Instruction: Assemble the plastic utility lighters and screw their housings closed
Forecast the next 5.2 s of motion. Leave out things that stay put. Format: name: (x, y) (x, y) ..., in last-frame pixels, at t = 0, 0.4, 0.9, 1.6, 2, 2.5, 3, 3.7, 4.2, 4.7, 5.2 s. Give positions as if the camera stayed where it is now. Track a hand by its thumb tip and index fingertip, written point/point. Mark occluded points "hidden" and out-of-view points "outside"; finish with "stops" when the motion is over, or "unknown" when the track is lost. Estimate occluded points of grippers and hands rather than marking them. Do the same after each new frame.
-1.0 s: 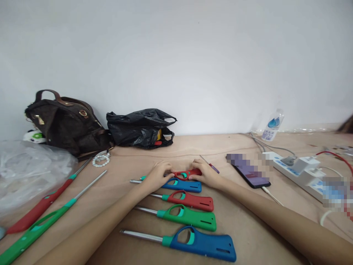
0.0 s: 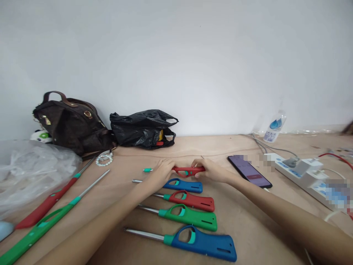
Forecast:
red utility lighter: (184, 172) (184, 168) (182, 167) (185, 170) (185, 170) (184, 166) (182, 170) (183, 170) (182, 173) (175, 164) (184, 170)
left hand: (174, 171)/(176, 171) (173, 168)/(175, 169) (170, 167)/(175, 169) (173, 173)/(181, 173) (172, 168)/(173, 159) (152, 166)/(146, 171) (177, 174)/(174, 173) (174, 170)/(171, 174) (172, 172)/(172, 179) (160, 164)/(157, 167) (185, 173)/(192, 166)
right hand: (197, 176)/(194, 171) (198, 170)/(196, 169) (197, 170)/(196, 170) (185, 177)/(188, 176) (186, 176)/(189, 176) (187, 170)/(191, 170) (183, 174)/(187, 173) (184, 177)/(188, 176) (185, 180)/(187, 179) (193, 168)/(197, 169) (195, 173)/(195, 169)

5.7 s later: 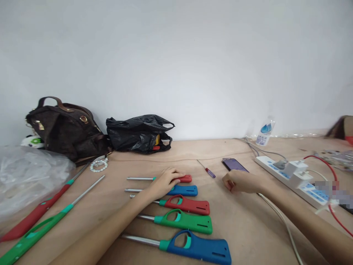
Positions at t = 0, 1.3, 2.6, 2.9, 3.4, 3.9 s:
small purple-handled screwdriver: (207, 169) hidden (204, 166) (196, 157) (192, 161) (192, 161)
right hand: (239, 190)/(234, 193) (192, 177)/(188, 180) (212, 170)/(213, 169) (198, 152)/(201, 150) (192, 151)/(193, 151) (192, 152)/(194, 152)

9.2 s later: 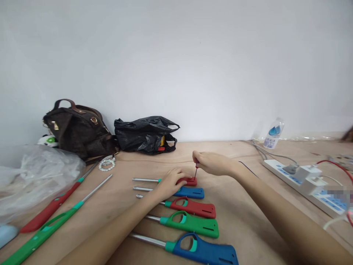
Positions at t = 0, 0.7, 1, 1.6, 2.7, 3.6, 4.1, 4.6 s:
small purple-handled screwdriver: (197, 166) (198, 168) (198, 169) (196, 170) (195, 167) (196, 166) (201, 157) (211, 174)
green utility lighter: (183, 221) (183, 221) (183, 221) (183, 221) (183, 221) (183, 221) (183, 221) (192, 224)
blue utility lighter: (192, 247) (192, 247) (192, 247) (192, 247) (192, 247) (192, 247) (192, 247) (202, 248)
left hand: (186, 182)/(192, 179) (186, 182)/(192, 179) (186, 182)/(192, 179) (186, 181)/(191, 179) (186, 182)/(192, 179) (187, 182)/(192, 179) (186, 181)/(192, 179) (202, 248)/(212, 213)
right hand: (198, 164)/(195, 164) (195, 163)/(196, 158) (191, 165)/(197, 162) (189, 166)/(195, 162) (193, 165)/(194, 163) (193, 162)/(195, 161) (199, 154)/(200, 154) (218, 182)/(213, 178)

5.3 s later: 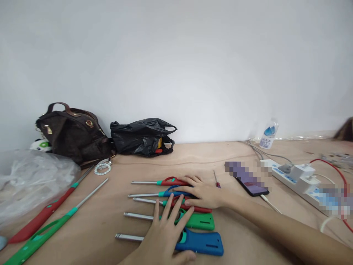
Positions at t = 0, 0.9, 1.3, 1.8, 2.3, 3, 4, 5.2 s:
red utility lighter: (172, 181) (179, 172) (178, 171) (179, 171) (182, 168) (183, 167) (188, 169) (186, 169)
blue utility lighter: (173, 192) (181, 178) stops
red utility lighter: (180, 204) (183, 188) stops
green utility lighter: (185, 219) (183, 199) stops
blue utility lighter: (189, 240) (186, 215) stops
left hand: (197, 258)/(195, 208) (173, 170)/(176, 165) (173, 173)/(173, 173) (173, 172)/(173, 175) (181, 168)/(178, 171) (183, 169)/(178, 171) (185, 169)/(189, 167) (182, 171)/(184, 167)
right hand: (184, 206)/(173, 191) (195, 171)/(189, 171) (197, 172)/(192, 172) (191, 173)/(190, 172) (187, 171)/(191, 171) (190, 170)/(190, 167) (194, 170)/(191, 169) (192, 170)/(191, 170)

